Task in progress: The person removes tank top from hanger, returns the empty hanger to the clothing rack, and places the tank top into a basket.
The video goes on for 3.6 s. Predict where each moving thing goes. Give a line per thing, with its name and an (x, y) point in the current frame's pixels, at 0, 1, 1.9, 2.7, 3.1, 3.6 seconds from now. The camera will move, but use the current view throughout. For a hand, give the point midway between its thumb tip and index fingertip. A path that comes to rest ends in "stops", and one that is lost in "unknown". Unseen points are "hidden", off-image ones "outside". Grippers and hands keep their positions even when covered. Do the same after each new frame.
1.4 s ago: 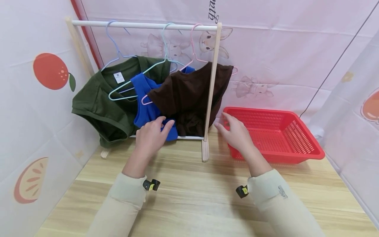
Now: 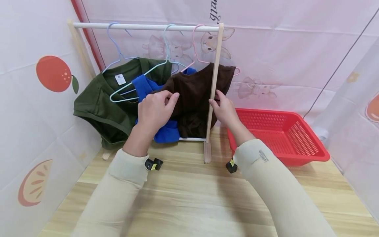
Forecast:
left hand: (173, 96) (178, 79) (189, 65) (192, 58) (195, 61) (195, 61)

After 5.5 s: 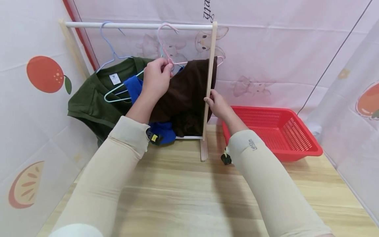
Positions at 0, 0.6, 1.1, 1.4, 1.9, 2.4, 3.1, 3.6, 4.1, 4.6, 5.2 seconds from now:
brown tank top: (185, 93) (180, 97) (177, 100) (175, 103) (175, 105) (178, 108) (188, 112) (187, 117) (189, 121) stops
pink hanger: (172, 65) (160, 72) (151, 81) (146, 84) (144, 88) (155, 89) (170, 95) (178, 101) (182, 105) stops
left hand: (170, 65) (158, 73) (150, 80) (145, 84) (142, 87) (153, 88) (168, 94) (176, 101) (179, 106) (178, 106) (176, 105)
right hand: (203, 97) (202, 96) (202, 95) (203, 96) (203, 96) (203, 94) (230, 88) (201, 99) (195, 104) (199, 105) (204, 106)

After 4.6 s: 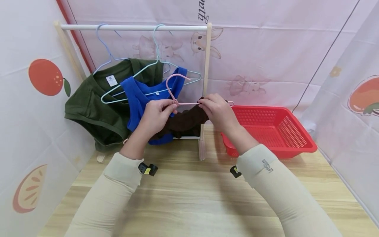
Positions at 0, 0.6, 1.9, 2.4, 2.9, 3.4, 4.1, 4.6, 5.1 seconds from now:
pink hanger: (178, 104) (177, 104) (176, 102) (175, 102) (174, 100) (173, 101) (171, 100) (174, 98) (175, 97)
left hand: (175, 106) (173, 105) (173, 103) (171, 101) (170, 100) (169, 101) (167, 99) (170, 98) (172, 98)
right hand: (196, 104) (201, 105) (212, 104) (217, 101) (219, 98) (224, 97) (225, 97) (215, 101) (203, 109)

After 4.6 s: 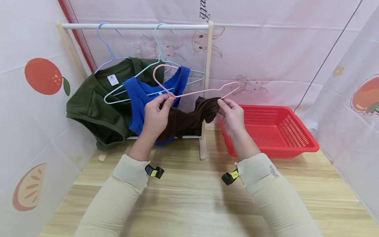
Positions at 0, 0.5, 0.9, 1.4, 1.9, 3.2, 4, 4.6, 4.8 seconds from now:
brown tank top: (189, 119) (189, 125) (187, 127) (183, 127) (180, 126) (179, 127) (179, 136) (182, 138) (184, 137)
pink hanger: (176, 97) (177, 97) (177, 95) (178, 94) (177, 93) (177, 91) (177, 90) (176, 87) (175, 86)
left hand: (172, 97) (173, 98) (173, 96) (174, 96) (174, 95) (173, 92) (174, 91) (174, 89) (172, 88)
right hand: (216, 100) (204, 108) (193, 117) (179, 129) (179, 127) (187, 128) (185, 133) (185, 139) (187, 140)

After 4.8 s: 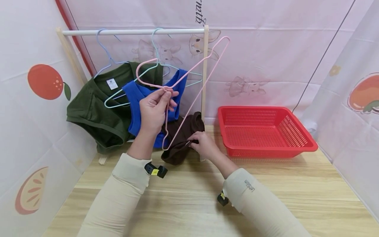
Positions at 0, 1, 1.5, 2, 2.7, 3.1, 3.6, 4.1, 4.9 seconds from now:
pink hanger: (172, 88) (143, 84) (163, 74) (174, 61) (176, 58) (177, 64) stops
left hand: (169, 91) (142, 84) (161, 73) (171, 57) (172, 54) (174, 62) (171, 64) (175, 97) (173, 131)
right hand: (186, 142) (187, 141) (187, 142) (189, 142) (189, 143) (190, 142) (190, 140) (193, 137) (192, 135)

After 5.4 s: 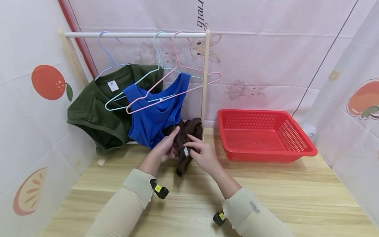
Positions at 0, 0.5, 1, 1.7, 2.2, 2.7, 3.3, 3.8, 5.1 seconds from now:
brown tank top: (187, 140) (188, 141) (187, 137) (188, 133) (187, 131) (188, 132) (191, 135) (192, 136) (191, 140)
left hand: (181, 134) (184, 132) (182, 131) (182, 131) (184, 134) (182, 139) (173, 138) (172, 129) (181, 130)
right hand: (185, 147) (182, 155) (182, 152) (185, 148) (188, 139) (184, 136) (183, 139) (188, 141) (190, 150)

